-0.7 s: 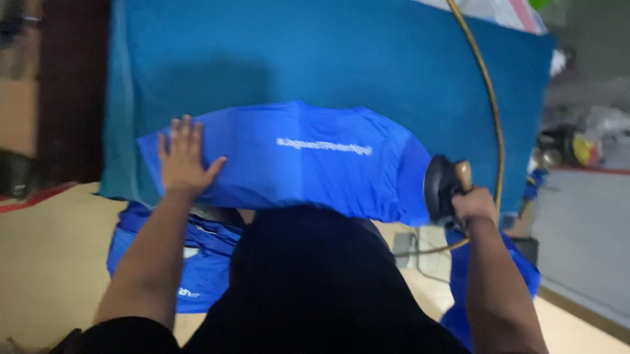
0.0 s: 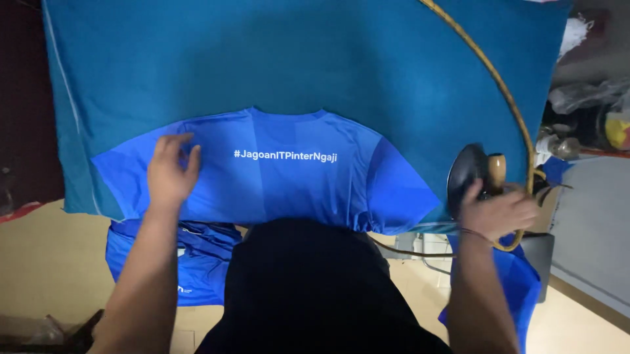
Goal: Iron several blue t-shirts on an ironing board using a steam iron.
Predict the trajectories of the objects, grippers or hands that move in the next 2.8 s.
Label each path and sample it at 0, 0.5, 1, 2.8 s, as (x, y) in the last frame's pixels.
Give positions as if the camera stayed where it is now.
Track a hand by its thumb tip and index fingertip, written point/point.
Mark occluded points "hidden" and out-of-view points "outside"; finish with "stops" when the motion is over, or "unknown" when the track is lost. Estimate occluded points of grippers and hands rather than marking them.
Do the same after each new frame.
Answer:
steam iron with wooden handle and hose: (474, 181) (358, 161) (297, 126) (458, 174)
blue t-shirt with white hashtag text: (276, 172) (276, 172) (276, 172) (294, 121)
left hand: (198, 148)/(190, 137) (249, 116)/(241, 105) (265, 114)/(259, 111) outside
right hand: (472, 181)/(503, 184) (381, 174)/(384, 147) (306, 146)/(295, 134) outside

